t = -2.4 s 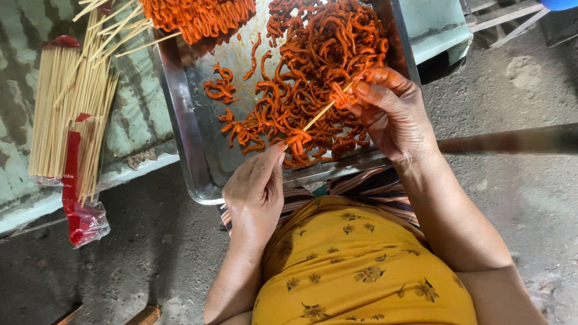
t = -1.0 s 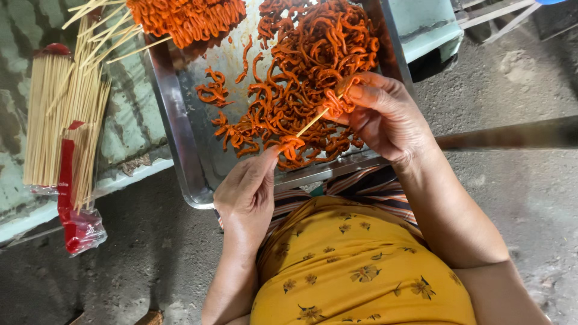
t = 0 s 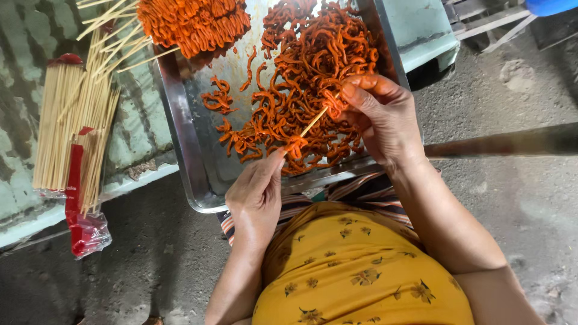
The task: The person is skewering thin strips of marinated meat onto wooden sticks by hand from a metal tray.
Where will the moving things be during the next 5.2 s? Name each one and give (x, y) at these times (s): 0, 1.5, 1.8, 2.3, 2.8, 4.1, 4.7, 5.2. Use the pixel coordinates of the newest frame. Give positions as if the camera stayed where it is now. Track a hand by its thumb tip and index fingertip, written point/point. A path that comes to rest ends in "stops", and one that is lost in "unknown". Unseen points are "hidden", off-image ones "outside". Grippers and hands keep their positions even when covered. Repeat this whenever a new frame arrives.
orange marinated meat strip: (334, 104) (335, 101) (335, 99) (328, 95) (332, 94) (343, 98) (339, 106) (312, 128)
left hand: (280, 162)/(279, 149) (280, 163)/(278, 152) (280, 162)/(278, 151) (280, 163)/(277, 151) (284, 160)/(282, 149) (288, 163)/(285, 148) (289, 161)/(288, 147) (291, 154)/(287, 145)
right hand: (353, 90)/(354, 82) (358, 96)/(359, 84) (353, 99)/(359, 85) (344, 103)/(342, 87) (365, 92)/(352, 91) (362, 93)/(361, 83) (358, 100)/(362, 89) (325, 134)/(322, 106)

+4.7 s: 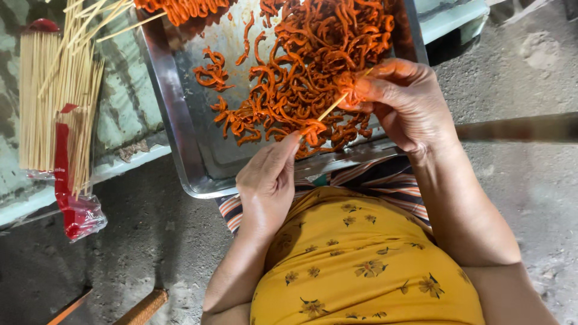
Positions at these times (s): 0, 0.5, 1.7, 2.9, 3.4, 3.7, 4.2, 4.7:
wooden skewer threaded with orange meat: (321, 118) (318, 115) (316, 112) (258, 97) (259, 96) (260, 94) (263, 96) (265, 102)
orange marinated meat strip: (350, 88) (319, 113) (310, 116) (258, 99) (258, 99) (259, 97) (262, 100) (263, 108)
orange marinated meat strip: hidden hidden hidden (363, 89) (346, 91) (351, 85) (359, 115) (371, 105)
left hand: (293, 148)/(293, 134) (296, 141)/(292, 131) (288, 142)/(288, 131) (246, 133)/(241, 124) (248, 133)/(243, 124) (246, 132)/(243, 124) (251, 131)/(246, 121) (249, 136)/(247, 129)
right hand: (373, 82)/(377, 70) (333, 120)/(331, 88) (319, 117)/(308, 109) (380, 78)/(351, 79) (352, 87)/(337, 69) (346, 81)/(343, 71) (361, 112)/(353, 105) (368, 110)/(369, 100)

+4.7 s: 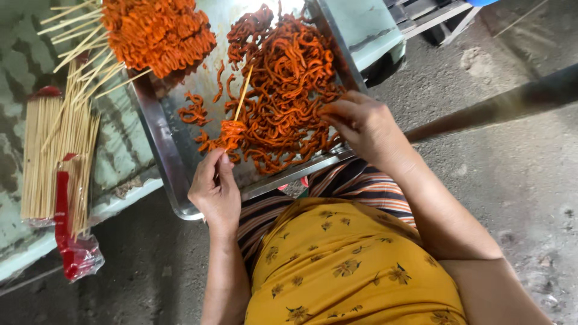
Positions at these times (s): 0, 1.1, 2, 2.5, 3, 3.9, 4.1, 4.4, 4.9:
wooden skewer threaded with orange meat: (235, 123) (278, 145) (271, 146) (272, 147) (268, 146) (265, 143) (263, 141) (256, 139) (271, 141)
orange marinated meat strip: (234, 128) (275, 151) (269, 152) (269, 153) (266, 152) (262, 149) (261, 147) (254, 144) (269, 147)
orange marinated meat strip: (327, 113) (322, 102) (312, 98) (306, 102) (303, 105) (291, 108) (293, 96) (297, 95) (312, 91)
left hand: (224, 155)/(222, 149) (257, 176)/(252, 169) (251, 175)/(248, 169) (251, 177)/(247, 171) (248, 177)/(244, 170) (246, 175)/(241, 167) (244, 172)/(239, 165) (239, 171)/(233, 164) (253, 172)/(247, 163)
right hand: (325, 117)/(324, 109) (330, 94)/(326, 81) (323, 87)/(318, 74) (319, 92)/(317, 74) (314, 92)/(308, 90) (298, 96)/(292, 92) (295, 123)/(287, 91) (320, 112)/(321, 101) (330, 78)/(326, 76)

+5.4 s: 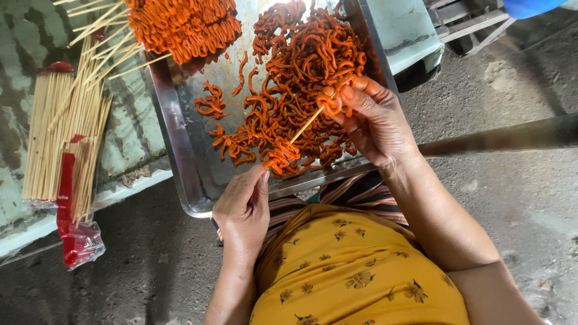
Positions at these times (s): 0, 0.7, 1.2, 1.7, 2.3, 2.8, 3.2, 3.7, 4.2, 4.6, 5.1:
orange marinated meat strip: (333, 100) (332, 98) (329, 105) (324, 112) (318, 102) (323, 104) (329, 105) (330, 105) (330, 109) (330, 110) (326, 113)
right hand: (352, 91)/(352, 82) (358, 89)/(345, 87) (349, 96)/(343, 89) (340, 106)/(334, 98) (347, 114)/(327, 127) (350, 94)/(341, 82) (352, 89)/(340, 71) (356, 87)/(342, 86) (353, 89)/(337, 92) (354, 88)/(341, 89) (346, 98)/(334, 94)

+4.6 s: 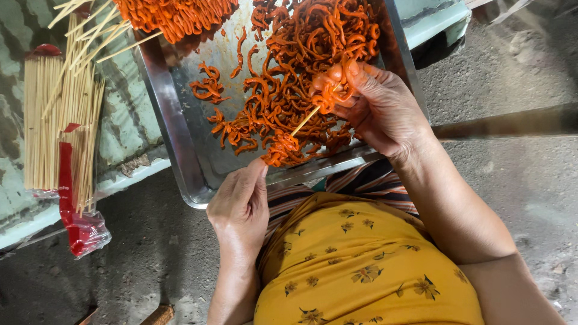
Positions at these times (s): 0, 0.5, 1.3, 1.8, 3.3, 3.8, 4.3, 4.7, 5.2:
wooden skewer threaded with orange meat: (289, 138) (284, 138) (288, 141) (287, 139) (286, 141) (288, 138) (291, 134) (298, 123) (292, 119)
orange marinated meat strip: (331, 95) (326, 98) (331, 96) (329, 93) (326, 94) (327, 94) (320, 96) (301, 118) (297, 114)
left hand: (264, 168)/(259, 161) (257, 174)/(256, 163) (262, 170)/(257, 164) (263, 170)/(257, 162) (260, 173)/(253, 163) (264, 170)/(256, 162) (269, 169)/(262, 160) (277, 156)/(270, 148) (265, 155)/(259, 148)
right hand: (358, 69)/(343, 70) (349, 81)/(335, 77) (345, 67)/(347, 54) (348, 73)/(346, 57) (348, 92)/(351, 84) (346, 72)/(326, 65) (336, 85)/(317, 77) (313, 106)/(295, 98) (373, 87)/(367, 69)

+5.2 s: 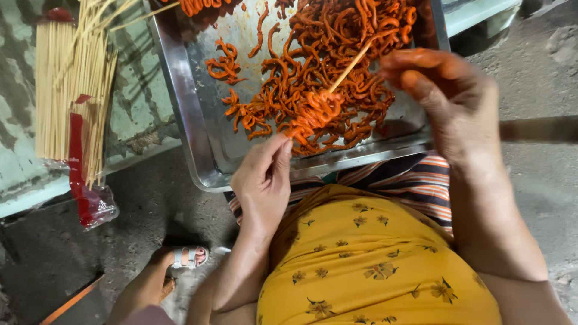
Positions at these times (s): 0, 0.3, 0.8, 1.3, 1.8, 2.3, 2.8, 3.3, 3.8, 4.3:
wooden skewer threaded with orange meat: (319, 107) (281, 111) (276, 136) (276, 136) (285, 127) (271, 113) (293, 122) (297, 122) (305, 124) (315, 126)
orange marinated meat strip: (324, 103) (285, 105) (289, 120) (289, 120) (295, 117) (275, 108) (299, 117) (303, 116) (312, 119) (321, 123)
orange marinated meat strip: hidden hidden hidden hidden (326, 70) (368, 90) (351, 90) (351, 96) (371, 90) (369, 92)
left hand: (287, 143)/(281, 136) (260, 145)/(258, 138) (333, 235)/(351, 212) (353, 230)/(377, 210) (262, 154)/(254, 140) (244, 157)/(244, 149) (262, 163)/(257, 155) (265, 162)/(261, 155) (269, 165)/(264, 156) (275, 168)/(271, 159)
right hand: (412, 79)/(408, 58) (444, 63)/(445, 45) (390, 102)/(386, 85) (293, 89)/(269, 78) (323, 66)/(321, 64) (374, 69)/(362, 68) (354, 99)/(349, 81) (370, 97)/(366, 79) (385, 86)/(388, 67) (395, 77)/(381, 61)

